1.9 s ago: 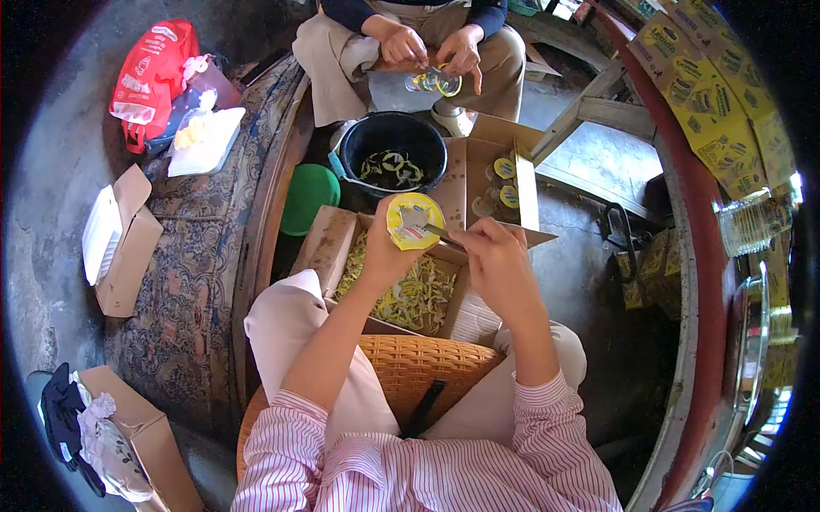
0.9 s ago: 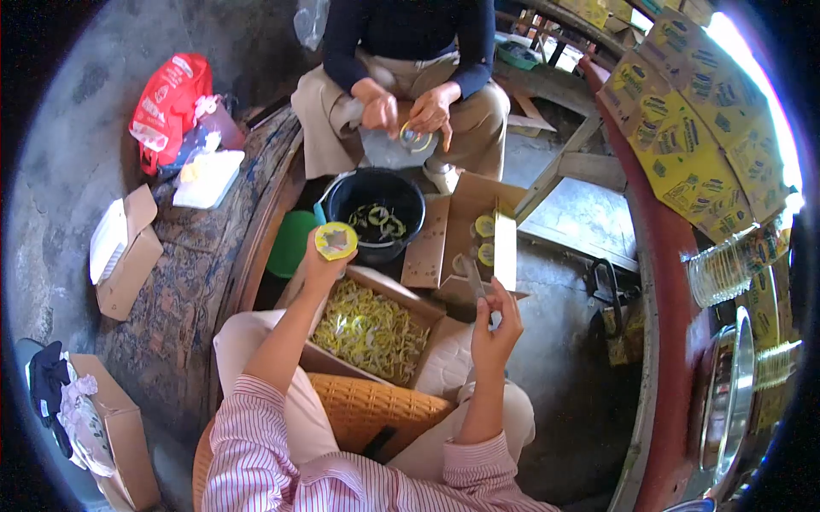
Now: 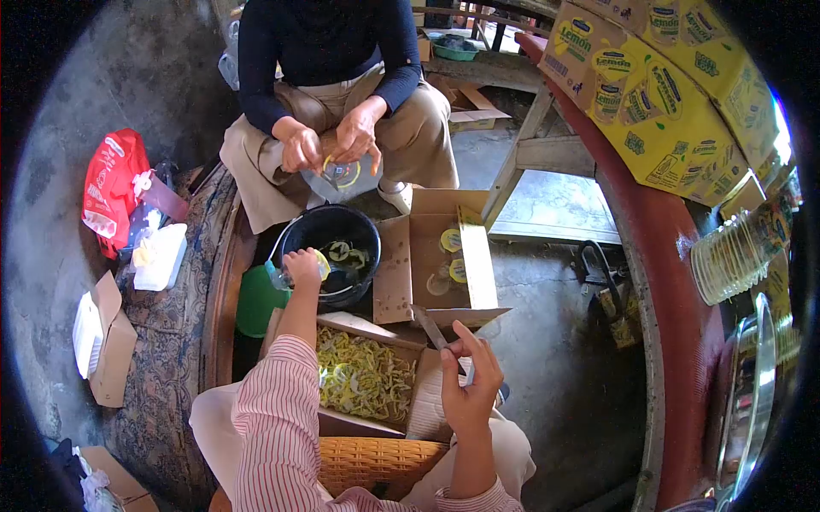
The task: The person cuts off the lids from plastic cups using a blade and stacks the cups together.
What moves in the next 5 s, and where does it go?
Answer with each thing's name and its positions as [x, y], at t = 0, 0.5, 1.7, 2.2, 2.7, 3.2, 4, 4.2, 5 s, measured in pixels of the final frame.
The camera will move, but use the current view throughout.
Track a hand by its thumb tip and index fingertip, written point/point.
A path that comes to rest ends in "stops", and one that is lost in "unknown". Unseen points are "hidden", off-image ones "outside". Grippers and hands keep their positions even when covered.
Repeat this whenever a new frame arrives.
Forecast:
plastic cup with yellow lid: [305, 268] [299, 266] [324, 273] [320, 251] [258, 353] [288, 396] [311, 398] [311, 405] [315, 415]
small metal blade: [432, 330] [436, 329] [425, 330] [444, 321] [357, 369] [333, 416] [333, 423] [332, 425] [340, 415]
left hand: [309, 264]/[308, 256] [305, 257]/[303, 253] [321, 285]/[316, 264] [334, 268]/[310, 242] [291, 391]/[252, 338] [327, 422]/[256, 376] [333, 429]/[325, 401] [332, 433]/[321, 408] [337, 443]/[298, 401]
right hand: [451, 350]/[457, 324] [454, 351]/[464, 324] [446, 352]/[453, 327] [439, 355]/[466, 323] [363, 400]/[367, 382] [337, 439]/[344, 435] [335, 438]/[336, 442] [335, 439]/[334, 444] [349, 433]/[343, 434]

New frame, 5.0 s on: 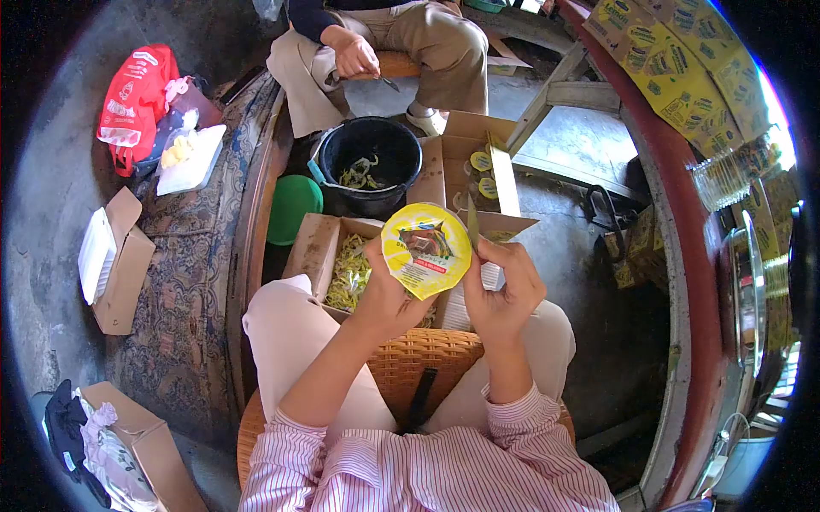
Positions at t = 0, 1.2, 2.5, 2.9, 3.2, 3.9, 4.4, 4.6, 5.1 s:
left hand: [440, 283]/[413, 229] [438, 286]/[405, 221] [428, 279]/[422, 233] [438, 281]/[441, 247] [440, 291]/[440, 249] [431, 303]/[424, 244] [442, 290]/[425, 234] [440, 283]/[427, 232] [444, 277]/[439, 237]

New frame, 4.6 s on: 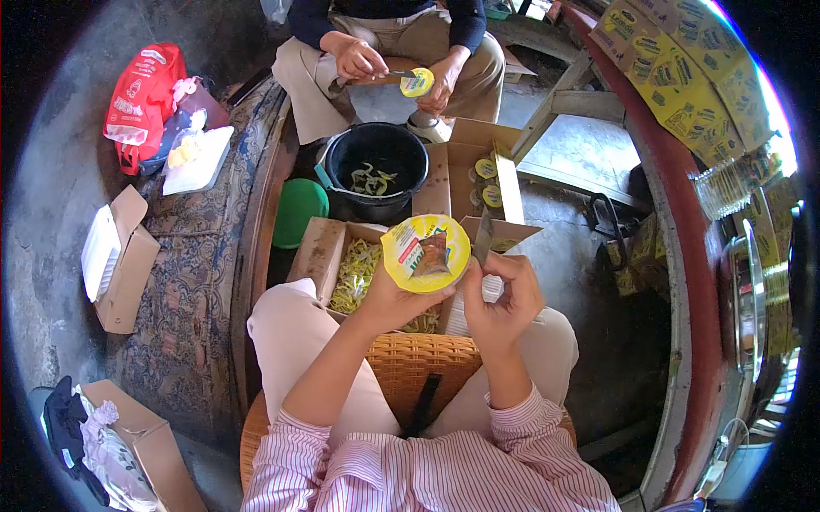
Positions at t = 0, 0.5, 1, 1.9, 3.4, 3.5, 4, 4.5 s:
left hand: [450, 289]/[437, 239] [454, 283]/[449, 244] [450, 286]/[450, 250] [437, 294]/[430, 242] [449, 295]/[439, 243] [450, 297]/[438, 242] [449, 292]/[428, 236] [442, 277]/[427, 224]

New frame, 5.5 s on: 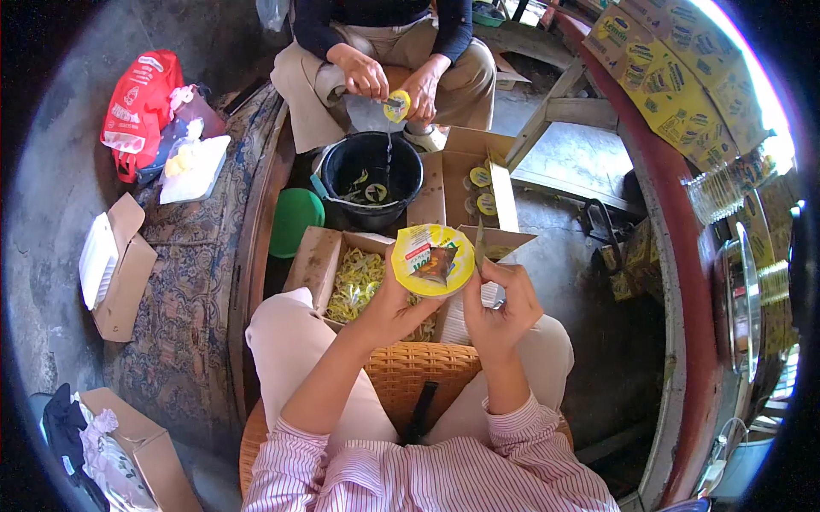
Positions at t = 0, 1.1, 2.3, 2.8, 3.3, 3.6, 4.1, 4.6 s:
plastic cup with yellow lid: [433, 260] [425, 262] [421, 275] [421, 281] [410, 262] [419, 258] [423, 261] [426, 270]
small metal blade: [479, 247] [473, 248] [465, 255] [460, 254] [471, 251] [465, 254] [467, 255] [472, 253]
left hand: [440, 298]/[421, 242] [431, 298]/[426, 252] [441, 319]/[436, 262] [438, 325]/[431, 260] [432, 302]/[405, 238] [434, 300]/[413, 237] [446, 297]/[438, 250] [443, 308]/[436, 250]
right hand: [474, 270]/[484, 263] [470, 271]/[479, 264] [464, 277]/[474, 269] [464, 276]/[469, 267] [465, 276]/[475, 268] [461, 276]/[471, 274] [464, 274]/[472, 268] [468, 276]/[475, 265]

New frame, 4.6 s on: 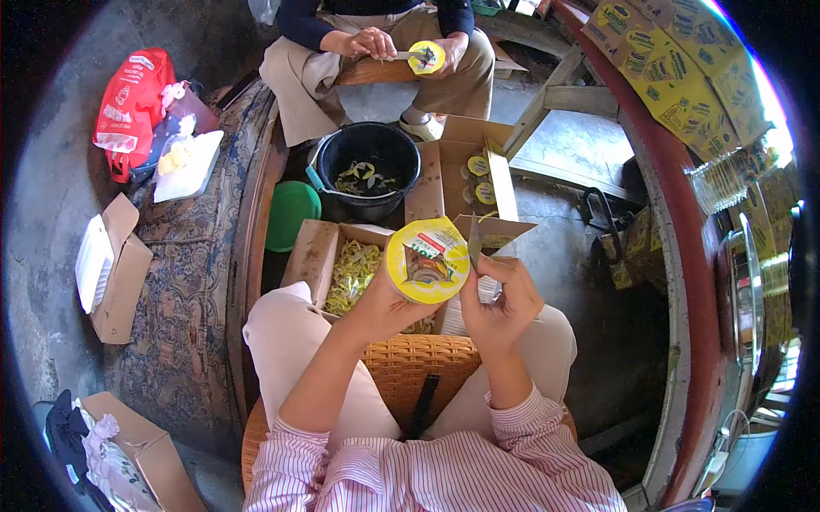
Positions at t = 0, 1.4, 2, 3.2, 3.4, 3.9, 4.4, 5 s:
plastic cup with yellow lid: [427, 261] [420, 266] [419, 263] [408, 251] [412, 251] [422, 258] [426, 269] [414, 256]
small metal blade: [474, 243] [461, 247] stops
left hand: [445, 301]/[436, 241] [434, 310]/[423, 240] [439, 300]/[425, 237] [438, 287]/[394, 221] [439, 291]/[399, 220] [443, 294]/[403, 226] [443, 308]/[418, 233] [438, 299]/[406, 222]
right hand: [470, 267]/[478, 256] [461, 268]/[468, 260] [461, 267]/[467, 260] [453, 272]/[462, 268] [452, 269]/[464, 268] [462, 266]/[467, 259] [465, 266]/[470, 256] [459, 267]/[466, 261]

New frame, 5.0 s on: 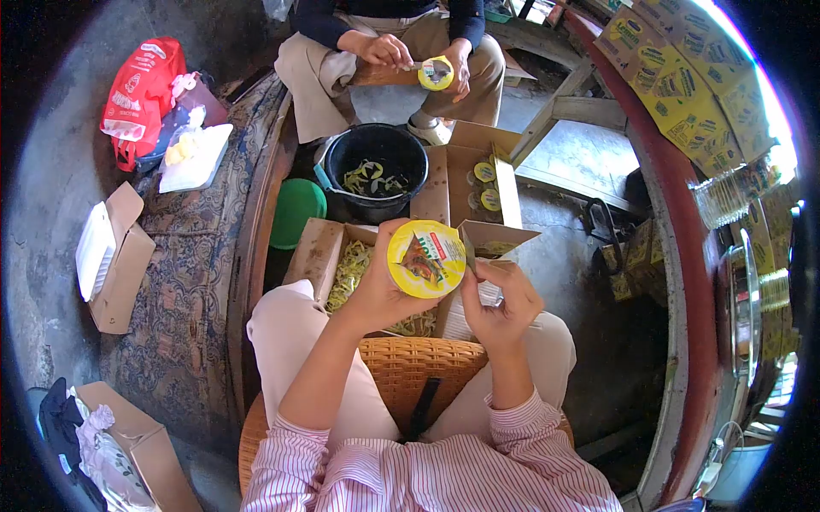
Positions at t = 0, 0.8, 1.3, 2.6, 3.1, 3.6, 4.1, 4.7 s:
left hand: [448, 302]/[420, 225] [448, 312]/[429, 234] [444, 297]/[431, 231] [437, 303]/[429, 228] [436, 307]/[434, 236] [438, 313]/[437, 239] [447, 309]/[438, 240] [445, 293]/[426, 225]

